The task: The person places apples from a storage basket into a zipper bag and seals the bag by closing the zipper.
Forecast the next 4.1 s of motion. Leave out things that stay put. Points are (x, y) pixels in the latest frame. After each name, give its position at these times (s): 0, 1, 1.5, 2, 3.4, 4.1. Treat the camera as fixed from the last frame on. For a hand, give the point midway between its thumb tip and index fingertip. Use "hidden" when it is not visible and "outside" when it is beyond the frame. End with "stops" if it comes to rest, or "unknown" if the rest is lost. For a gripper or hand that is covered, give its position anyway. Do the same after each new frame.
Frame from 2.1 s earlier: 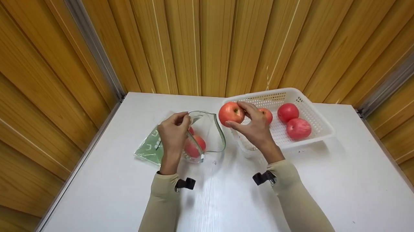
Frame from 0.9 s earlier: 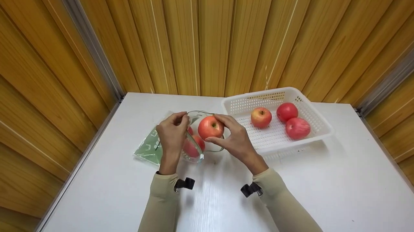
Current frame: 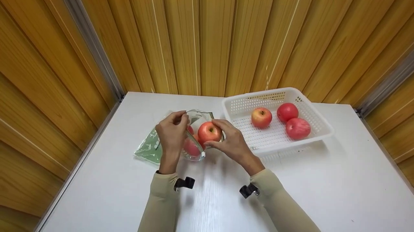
clear and green zipper bag: (186, 138) (183, 137) (182, 136) (182, 124) (193, 125) (202, 127)
orange-red apple: (210, 133) (194, 144) (192, 143) (189, 124) (195, 123) (201, 125)
left hand: (189, 115) (179, 112) (177, 111) (160, 107) (181, 107) (199, 111)
right hand: (211, 135) (215, 133) (216, 129) (210, 97) (225, 113) (241, 110)

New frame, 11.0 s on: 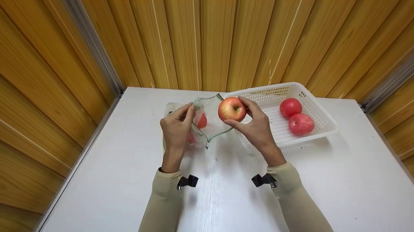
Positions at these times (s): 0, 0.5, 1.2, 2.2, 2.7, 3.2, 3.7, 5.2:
orange-red apple: (201, 121) (201, 121) (201, 121) (201, 121) (195, 121) (192, 124) (201, 123) (203, 123)
red and yellow apple: (232, 110) (225, 112) (217, 114) (208, 128) (204, 130) (195, 140) (202, 143) (204, 143)
left hand: (196, 107) (197, 107) (195, 106) (191, 106) (181, 103) (171, 102) (192, 110) (196, 111)
right hand: (235, 111) (228, 114) (219, 116) (227, 114) (224, 117) (221, 103) (229, 107) (287, 106)

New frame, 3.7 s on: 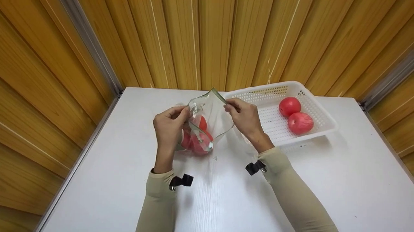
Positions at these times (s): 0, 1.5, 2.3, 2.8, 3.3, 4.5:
right hand: (229, 106) (286, 105) (303, 110) (299, 114) (297, 120) (296, 118)

